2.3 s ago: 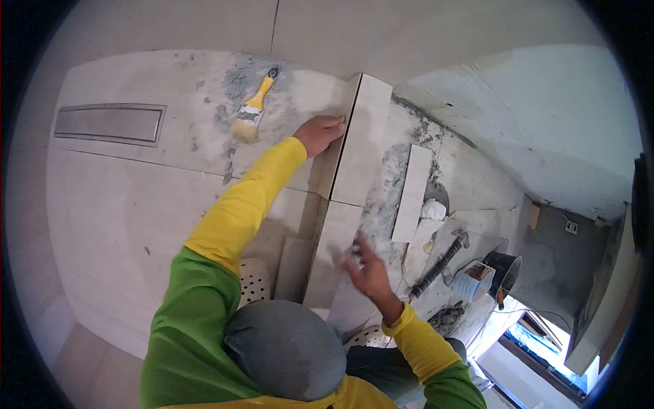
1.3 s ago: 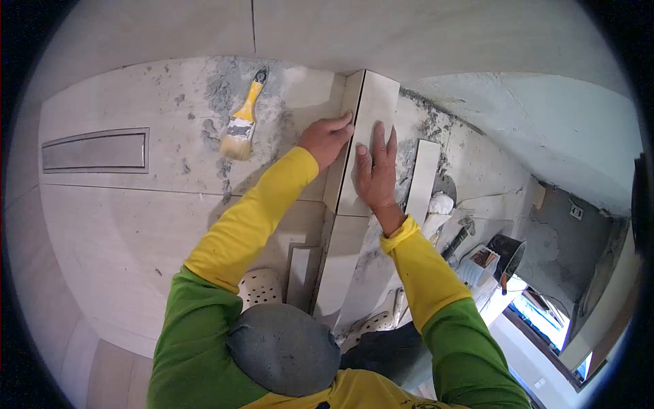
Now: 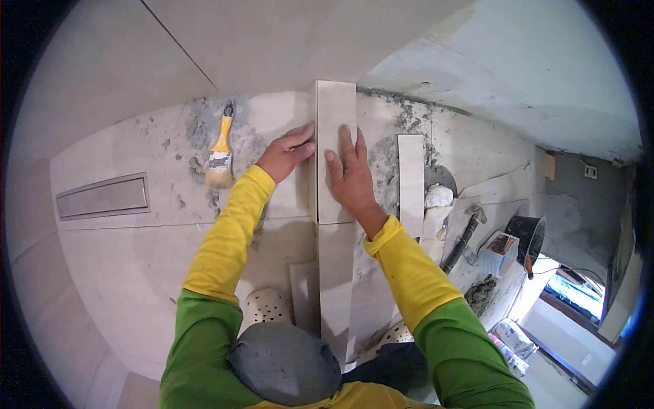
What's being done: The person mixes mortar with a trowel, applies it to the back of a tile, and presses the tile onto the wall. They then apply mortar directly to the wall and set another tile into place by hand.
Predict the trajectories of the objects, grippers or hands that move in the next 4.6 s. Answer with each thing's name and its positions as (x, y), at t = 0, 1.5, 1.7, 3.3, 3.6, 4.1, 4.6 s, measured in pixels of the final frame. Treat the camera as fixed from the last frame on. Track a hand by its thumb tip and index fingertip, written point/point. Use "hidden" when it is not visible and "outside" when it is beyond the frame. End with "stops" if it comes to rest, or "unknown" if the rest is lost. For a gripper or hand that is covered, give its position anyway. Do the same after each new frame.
left hand: (311, 143)/(313, 126) (309, 179)/(305, 155) (306, 167)/(306, 146) (306, 367)/(281, 306) outside outside outside
right hand: (331, 153)/(348, 125) (323, 153)/(338, 126) (322, 153)/(337, 125) (527, 234)/(526, 218) (494, 366)/(491, 352) unknown

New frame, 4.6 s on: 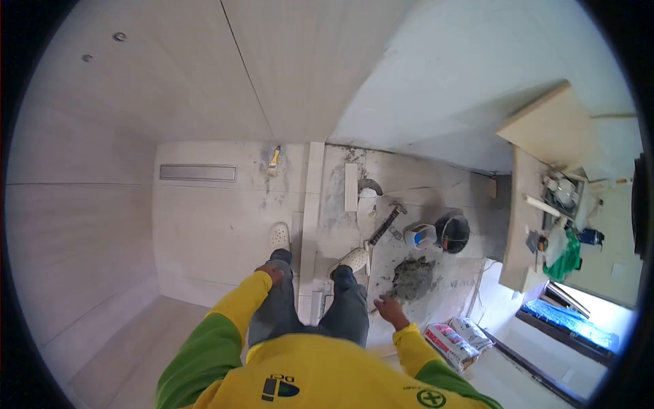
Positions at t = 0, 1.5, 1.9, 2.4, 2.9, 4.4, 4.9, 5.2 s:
long beige tile strip: hidden (307, 167) (307, 167) (306, 167) (302, 168) (387, 240) (411, 259) (403, 274)
wooden-handled trowel: hidden hidden hidden hidden hidden (390, 296) (391, 293) (400, 280)
left hand: (283, 269)/(275, 261) (307, 171)/(305, 166) (308, 170)/(304, 164) (305, 171)/(302, 163) (297, 169)/(298, 170) (385, 236)/(387, 235) (407, 255)/(412, 253) (402, 270)/(408, 269)
right hand: (374, 297)/(379, 291) (313, 185)/(321, 176) (314, 184)/(322, 177) (314, 185)/(321, 177) (312, 186)/(320, 176) (386, 298)/(388, 302) (380, 294)/(386, 295) (389, 283)/(398, 286)

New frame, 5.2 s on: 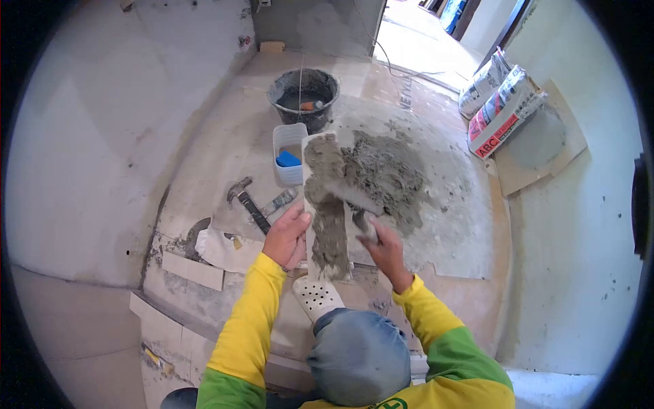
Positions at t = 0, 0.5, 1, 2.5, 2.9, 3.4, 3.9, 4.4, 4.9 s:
long beige tile strip: (327, 207) (307, 220) (286, 229) (243, 219) (238, 227) (246, 219) (260, 232) (243, 221) (238, 223)
wooden-handled trowel: (359, 211) (388, 191) (324, 183) (310, 240) (321, 251) (322, 174) (320, 177) (311, 158) (298, 210)
left hand: (308, 211)/(316, 193) (294, 226)/(298, 209) (274, 237)/(276, 220) (230, 221)/(233, 209) (225, 222)/(228, 213) (229, 226)/(236, 208) (239, 233)/(247, 214) (228, 232)/(237, 213) (217, 235)/(228, 212)
right hand: (361, 237)/(371, 217) (392, 220)/(401, 206) (352, 214)/(355, 191) (346, 261)/(338, 239) (356, 266)/(344, 245) (342, 214)/(345, 189) (350, 198)/(342, 177) (338, 194)/(336, 182) (329, 225)/(326, 220)

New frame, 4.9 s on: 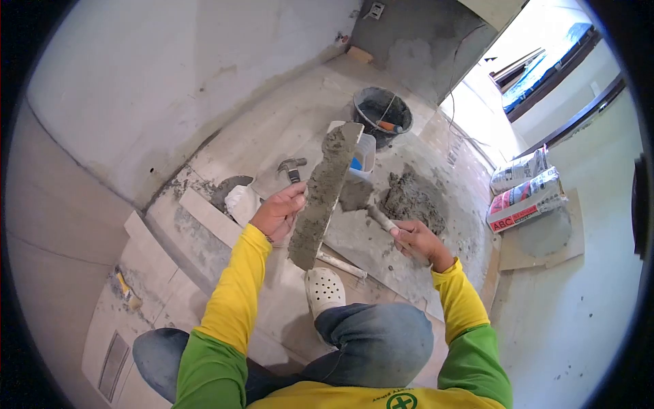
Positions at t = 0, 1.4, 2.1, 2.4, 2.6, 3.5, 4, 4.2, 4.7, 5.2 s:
long beige tile strip: (324, 194) (280, 175) (260, 145) (199, 128) (132, 136) (70, 204) (69, 206) (70, 205) (74, 204) (78, 203)
wooden-handled trowel: (370, 208) (437, 248) (444, 235) (333, 181) (201, 199) (153, 307) (151, 300) (150, 287) (148, 293) (145, 299)
left hand: (302, 196)/(315, 181) (262, 177)/(267, 163) (243, 155)/(247, 138) (183, 145)/(194, 129) (120, 148)/(132, 131) (72, 204)/(77, 198) (71, 210)/(76, 202) (73, 209)/(76, 200) (75, 207)/(81, 201) (81, 207)/(86, 202)
right hand: (395, 230)/(387, 225) (414, 266)/(422, 267) (421, 250)/(427, 251) (339, 208)/(341, 204) (236, 223)/(230, 206) (161, 329)/(166, 327) (159, 320)/(165, 317) (161, 310)/(162, 301) (146, 305)/(152, 298) (148, 322)/(156, 315)

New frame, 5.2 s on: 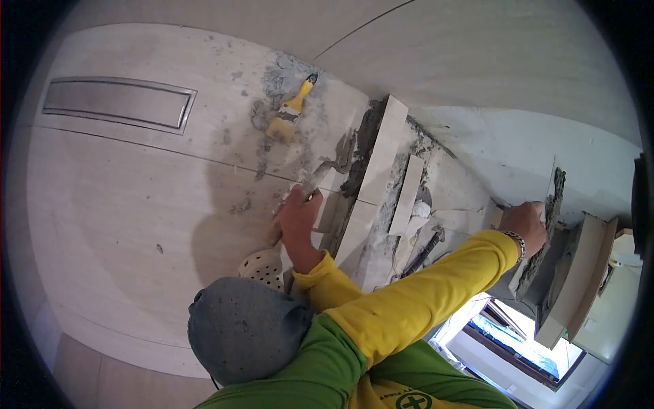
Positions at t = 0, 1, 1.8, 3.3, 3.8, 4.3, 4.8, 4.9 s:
long beige tile strip: (545, 229) (545, 227) (542, 239) (631, 243) hidden hidden (575, 287) (557, 281)
wooden-handled trowel: (325, 169) (342, 134) (333, 198) (370, 190) (365, 127) (430, 122) (480, 232) (473, 252)
left hand: (539, 221)/(536, 219) (539, 217)/(535, 215) (536, 230)/(533, 228) (621, 208)/(616, 195) unknown
right hand: (291, 185)/(298, 185) (330, 135)/(333, 137) (306, 231)/(323, 224) (408, 179)/(403, 177) (382, 113)/(385, 109) (473, 151)/(465, 128) (473, 285)/(479, 274) (469, 298)/(472, 292)

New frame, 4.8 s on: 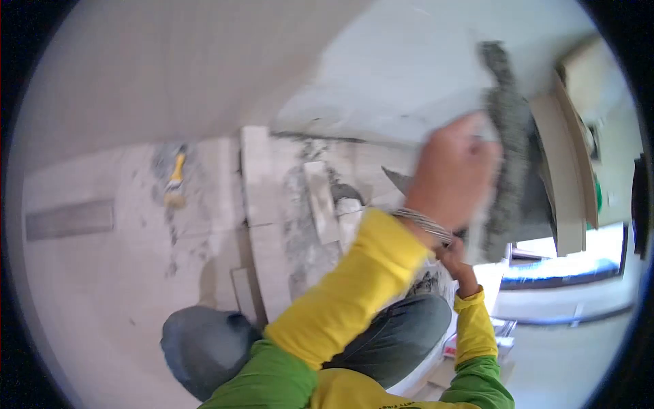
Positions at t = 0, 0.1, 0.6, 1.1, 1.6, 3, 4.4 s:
long beige tile strip: (501, 153) (490, 173) (420, 195) (227, 177) (227, 177) (242, 176) (243, 174)
wooden-handled trowel: (407, 191) (416, 216) (441, 300) hidden hidden hidden hidden
left hand: (492, 145)/(481, 135) (481, 169)/(472, 149) (421, 186)/(418, 177) (219, 177)/(216, 166) (222, 183)/(219, 174) (243, 174)/(241, 169) (244, 177)/(243, 169)
right hand: (432, 248)/(434, 233) (439, 262)/(439, 255) (431, 304)/(430, 304) (422, 310)/(420, 312) (412, 215)/(412, 204) (268, 203)/(273, 180) (358, 231)/(352, 211)

